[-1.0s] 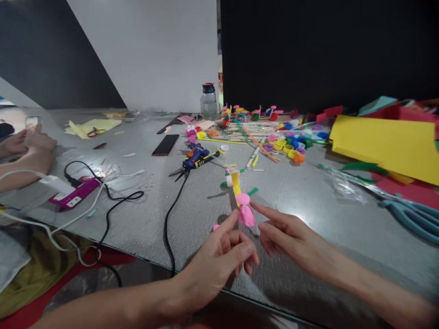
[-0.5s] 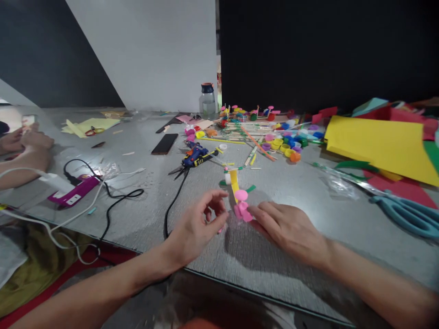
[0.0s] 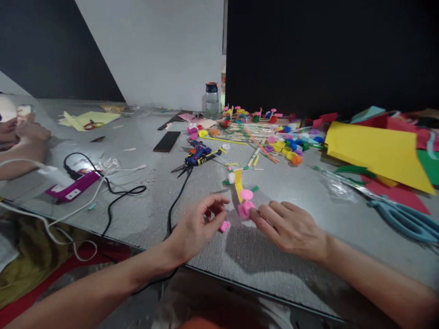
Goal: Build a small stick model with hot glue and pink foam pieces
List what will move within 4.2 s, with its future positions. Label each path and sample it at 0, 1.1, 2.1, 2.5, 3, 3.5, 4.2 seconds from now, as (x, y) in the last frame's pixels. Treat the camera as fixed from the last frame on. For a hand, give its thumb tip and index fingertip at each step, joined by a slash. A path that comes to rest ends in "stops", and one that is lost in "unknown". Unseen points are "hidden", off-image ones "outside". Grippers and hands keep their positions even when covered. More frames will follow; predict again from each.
stick scooter model with bottle-cap wheels: (239, 190) (243, 187) hidden hidden (251, 181) (254, 190) (252, 190)
pink foam clay piece on a short stick: (246, 207) (261, 200) (282, 187) (284, 187) (279, 186) (281, 183) (279, 181)
left hand: (226, 213)/(229, 204) (215, 180)/(227, 165) (279, 187)/(277, 187) (282, 191)/(281, 187) (248, 156)/(242, 156) (246, 161)/(242, 173) (263, 186)/(266, 185)
right hand: (259, 219)/(255, 220) (253, 207)/(253, 198) (277, 191)/(280, 188) (279, 190)/(280, 187) (274, 189)/(273, 184) (287, 184)/(284, 180) (273, 193)/(280, 196)

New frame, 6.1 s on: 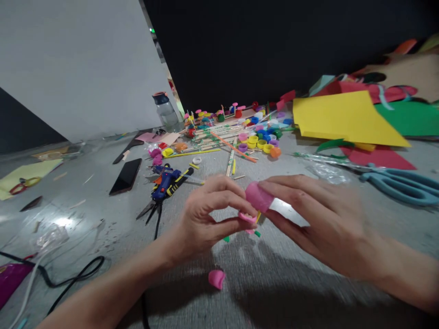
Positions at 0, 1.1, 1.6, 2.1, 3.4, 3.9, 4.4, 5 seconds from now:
stick scooter model with bottle-cap wheels: (257, 214) (256, 218) (260, 218) (258, 237) (262, 235) stops
pink foam clay piece on a short stick: (248, 218) (246, 209) (252, 200) (252, 192) (245, 198) (249, 197) (249, 197) (255, 196)
left hand: (261, 227)/(260, 220) (251, 218)/(254, 206) (240, 205)/(243, 184) (241, 192)/(247, 184) (248, 202)/(247, 193) (253, 203)/(250, 191) (250, 202)/(251, 193) (244, 200)/(250, 188)
right hand: (271, 212)/(254, 196) (266, 206)/(258, 189) (274, 199)/(266, 180) (257, 205)/(254, 202) (263, 202)/(245, 203) (265, 202)/(248, 200) (268, 198)/(253, 194) (258, 199)/(245, 189)

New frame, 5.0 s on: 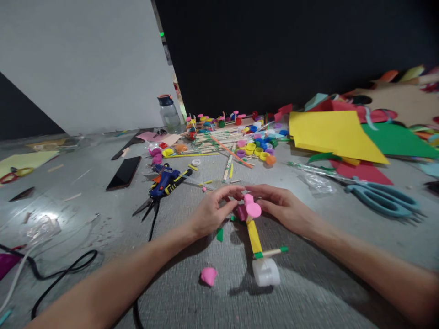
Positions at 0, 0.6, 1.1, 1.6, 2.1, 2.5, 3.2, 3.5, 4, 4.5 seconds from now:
stick scooter model with bottle-cap wheels: (254, 237) (257, 233) (254, 232) (234, 239) (237, 251) (234, 243) (224, 238) (223, 242) (221, 250) (214, 263)
pink foam clay piece on a short stick: (249, 199) (255, 195) (257, 193) (259, 200) (266, 220) (267, 222) (261, 224) (262, 229) (259, 236) (268, 242)
left hand: (239, 203)/(245, 192) (245, 207)/(243, 199) (254, 212)/(252, 212) (248, 217)/(244, 209) (251, 240)/(242, 231) (249, 235)/(242, 227) (246, 231)/(243, 229) (246, 234)/(243, 237) (246, 245)/(247, 246) (250, 242)/(244, 252)
right hand: (252, 202)/(241, 192) (256, 192)/(253, 189) (258, 187)/(254, 188) (263, 205)/(259, 194) (265, 225)/(260, 219) (266, 225)/(256, 222) (263, 231)/(258, 227) (266, 242)/(259, 237) (259, 236)/(259, 243) (272, 246)/(271, 245)

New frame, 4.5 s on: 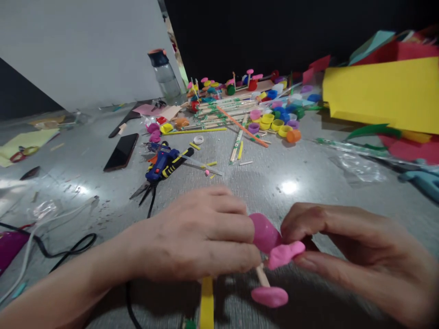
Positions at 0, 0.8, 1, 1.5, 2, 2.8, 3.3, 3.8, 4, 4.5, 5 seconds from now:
stick scooter model with bottle-cap wheels: (208, 285) (212, 281) (212, 274) (219, 268) (221, 273) (237, 274) (241, 279) hidden (236, 235) (240, 266) (240, 266)
pink foam clay piece on a short stick: (285, 253) (288, 251) (288, 242) (288, 238) (291, 241) (293, 241) (297, 244) (305, 228) (301, 213) (296, 207) (323, 259)
left hand: (261, 263)/(251, 266) (263, 261)/(263, 258) (261, 253)/(258, 249) (262, 247)/(261, 242) (262, 251)/(263, 245) (261, 253)/(264, 246) (257, 250)/(263, 249) (261, 244)/(263, 239) (245, 211)/(245, 206) (211, 159)/(214, 158) (319, 269)/(292, 277)
right hand: (292, 260)/(290, 258) (288, 253)/(294, 261) (297, 245)/(290, 251) (277, 245)/(276, 249) (278, 246)/(277, 252) (298, 240)/(289, 236) (296, 249)/(300, 251) (304, 227)/(300, 228) (302, 211)/(295, 212) (301, 204)/(292, 209) (336, 263)/(328, 260)

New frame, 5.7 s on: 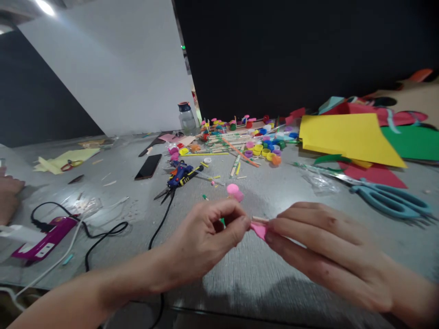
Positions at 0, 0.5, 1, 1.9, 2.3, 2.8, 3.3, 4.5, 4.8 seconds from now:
pink foam clay piece on a short stick: (260, 228) (271, 228) (269, 223) (264, 226) (266, 226) (265, 227) (271, 208) (267, 195) (268, 195)
left hand: (252, 220)/(245, 239) (256, 234)/(255, 240) (252, 224)/(249, 237) (252, 227)/(249, 239) (251, 228)/(250, 240) (253, 228)/(252, 240) (272, 206)/(263, 217) (274, 190)/(276, 203) (275, 191)/(278, 206)

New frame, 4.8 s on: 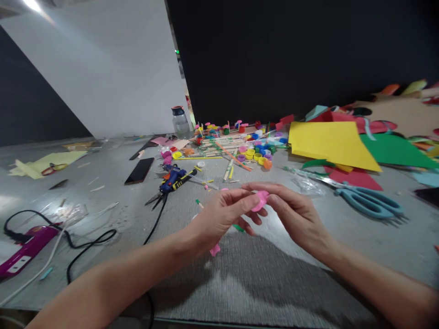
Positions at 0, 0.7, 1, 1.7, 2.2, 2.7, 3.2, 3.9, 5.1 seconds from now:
left hand: (266, 196)/(269, 210) (264, 197)/(267, 204) (265, 195)/(266, 199) (268, 198)/(260, 194) (261, 203)/(255, 197) (262, 206)/(252, 197) (263, 206)/(256, 195) (264, 209)/(261, 197) (264, 216)/(256, 189)
right hand: (266, 198)/(250, 188) (263, 196)/(246, 182) (257, 201)/(245, 181) (264, 193)/(252, 187) (260, 204)/(255, 193) (257, 205)/(253, 198) (260, 207)/(256, 195) (260, 209)/(257, 196) (264, 207)/(259, 197)

